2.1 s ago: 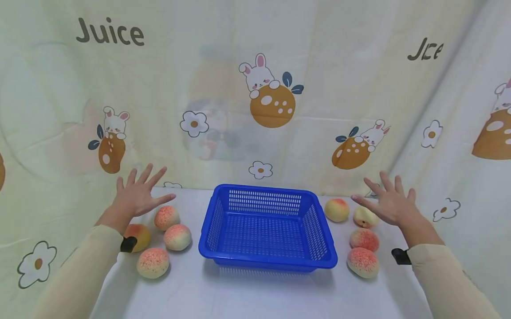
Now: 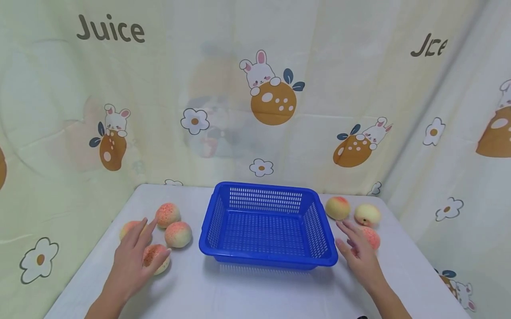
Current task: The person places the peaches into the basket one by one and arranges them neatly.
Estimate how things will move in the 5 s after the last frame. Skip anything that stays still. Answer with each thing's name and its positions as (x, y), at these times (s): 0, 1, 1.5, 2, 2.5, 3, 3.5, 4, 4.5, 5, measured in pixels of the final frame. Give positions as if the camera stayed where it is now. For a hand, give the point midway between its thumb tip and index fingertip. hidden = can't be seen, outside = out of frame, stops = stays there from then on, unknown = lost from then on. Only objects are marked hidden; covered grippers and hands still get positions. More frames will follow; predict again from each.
pink speckled peach: (156, 260) (156, 260) (154, 259) (154, 259) (154, 259) (154, 258) (156, 257) (159, 251) (161, 245) (168, 239)
left hand: (175, 233) (166, 251) (165, 251) (167, 251) (168, 252) (168, 251) (169, 250) (173, 244) (175, 238) (181, 232)

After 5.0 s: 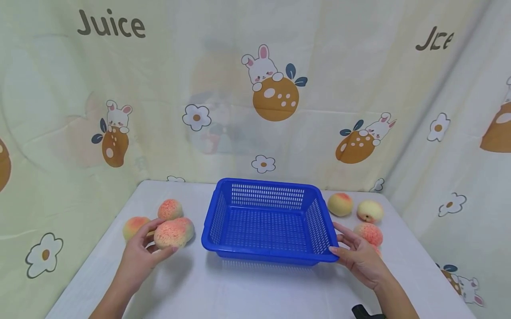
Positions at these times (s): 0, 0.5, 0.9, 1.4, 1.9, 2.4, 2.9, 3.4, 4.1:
pink speckled peach: (171, 236) (180, 227) (190, 218) (205, 208) (219, 200) (234, 194) (246, 189) (260, 185) (276, 188)
left hand: (184, 229) (193, 219) (202, 212) (216, 203) (229, 194) (244, 189) (256, 183) (271, 180) (286, 182)

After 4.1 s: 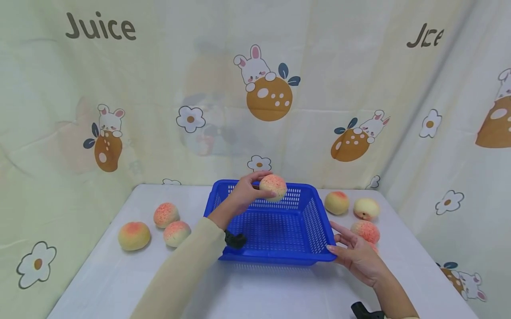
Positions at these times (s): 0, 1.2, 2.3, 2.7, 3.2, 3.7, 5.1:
pink speckled peach: (272, 188) (286, 200) (294, 209) stops
left hand: (282, 182) (296, 194) (301, 203) (299, 205) (299, 205) (296, 201) (288, 211)

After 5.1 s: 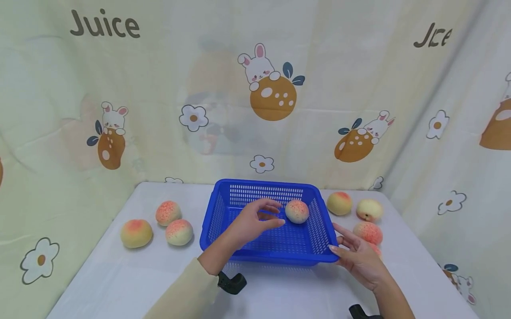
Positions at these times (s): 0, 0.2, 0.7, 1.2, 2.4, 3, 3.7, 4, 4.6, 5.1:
left hand: (290, 211) (285, 215) (267, 219) (242, 220) (184, 220) (186, 224) (190, 225) stops

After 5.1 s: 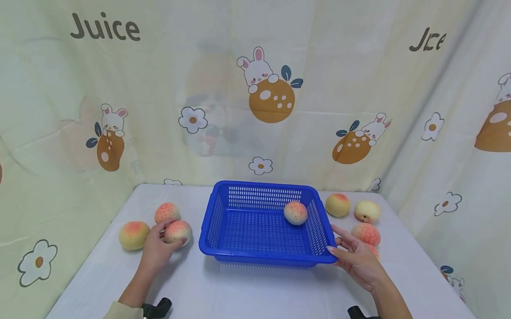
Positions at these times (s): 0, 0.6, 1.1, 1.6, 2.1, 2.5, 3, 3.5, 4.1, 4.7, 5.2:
pale peach with pink top: (178, 233) (179, 231) (179, 227) (183, 217) (196, 209) (208, 206) (229, 199) (243, 196) (256, 194) (262, 196) (264, 199)
left hand: (191, 227) (191, 225) (191, 219) (196, 210) (208, 203) (219, 199) (240, 193) (254, 189) (265, 188) (273, 192) (273, 195)

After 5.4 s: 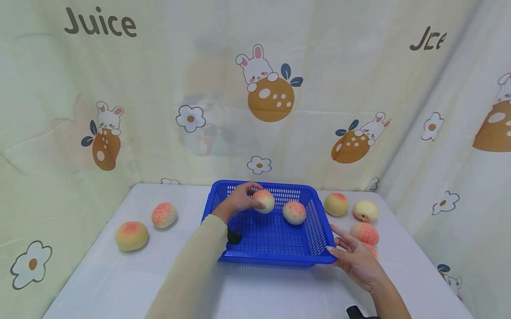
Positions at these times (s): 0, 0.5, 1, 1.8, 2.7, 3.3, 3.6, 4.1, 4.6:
pale peach with pink top: (263, 201) (263, 208) stops
left hand: (273, 197) (273, 202) (271, 206) (273, 205) (266, 203) (261, 194) (250, 193) (227, 193) (208, 204)

